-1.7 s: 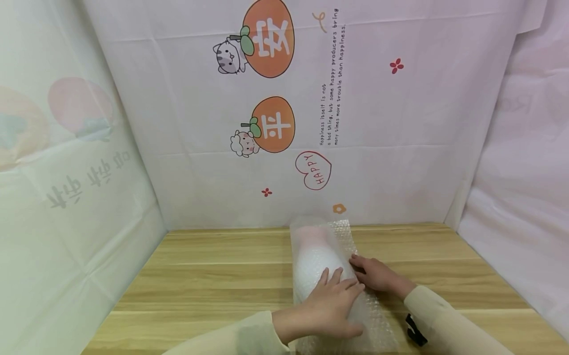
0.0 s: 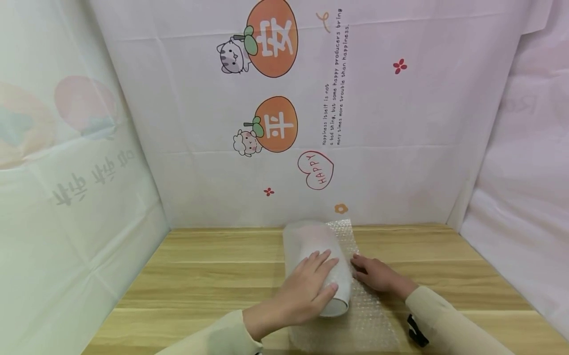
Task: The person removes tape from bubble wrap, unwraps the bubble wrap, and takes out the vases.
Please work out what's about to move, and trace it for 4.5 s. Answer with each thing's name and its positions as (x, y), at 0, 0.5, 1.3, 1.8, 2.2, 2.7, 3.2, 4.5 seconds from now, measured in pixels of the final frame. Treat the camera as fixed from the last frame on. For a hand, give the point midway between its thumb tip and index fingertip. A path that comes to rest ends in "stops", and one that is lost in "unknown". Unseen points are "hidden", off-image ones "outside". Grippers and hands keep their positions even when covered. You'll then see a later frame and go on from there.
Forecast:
clear bubble wrap sheet: (331, 286) (328, 287) (321, 288) (318, 288) (313, 288) (309, 289) (307, 289) (300, 289)
left hand: (343, 271) (326, 267) (303, 266) (296, 268) (288, 272) (280, 277) (275, 282) (244, 292)

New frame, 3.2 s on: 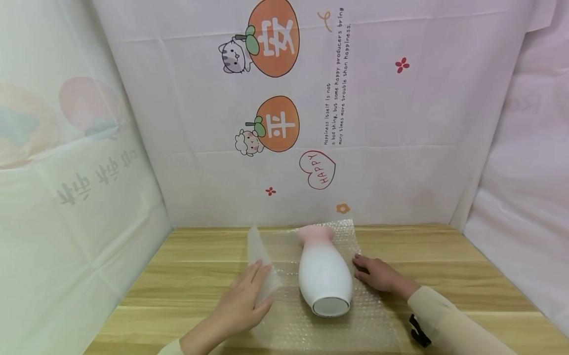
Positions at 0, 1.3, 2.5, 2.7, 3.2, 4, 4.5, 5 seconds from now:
clear bubble wrap sheet: (308, 289) (301, 289) (295, 289) stops
left hand: (276, 281) (245, 291) (228, 306) (227, 307) (225, 312) (225, 297) (247, 264) (284, 242)

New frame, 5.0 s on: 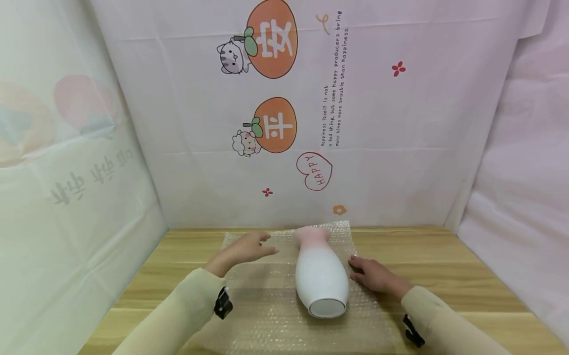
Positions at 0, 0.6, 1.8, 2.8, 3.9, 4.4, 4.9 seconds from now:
left hand: (280, 243) (303, 242) (318, 240) (323, 242) (322, 240) (321, 240) (317, 241)

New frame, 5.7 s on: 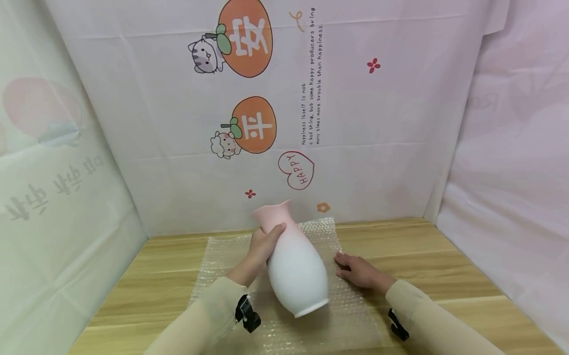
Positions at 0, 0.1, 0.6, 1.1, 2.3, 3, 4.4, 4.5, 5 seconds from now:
pink and white vase: (294, 261) (290, 259) (268, 247) (248, 239) (184, 228) (153, 236) (124, 255) stops
left hand: (285, 226) (281, 224) (257, 214) (240, 209) (178, 206) (144, 214) (115, 231) stops

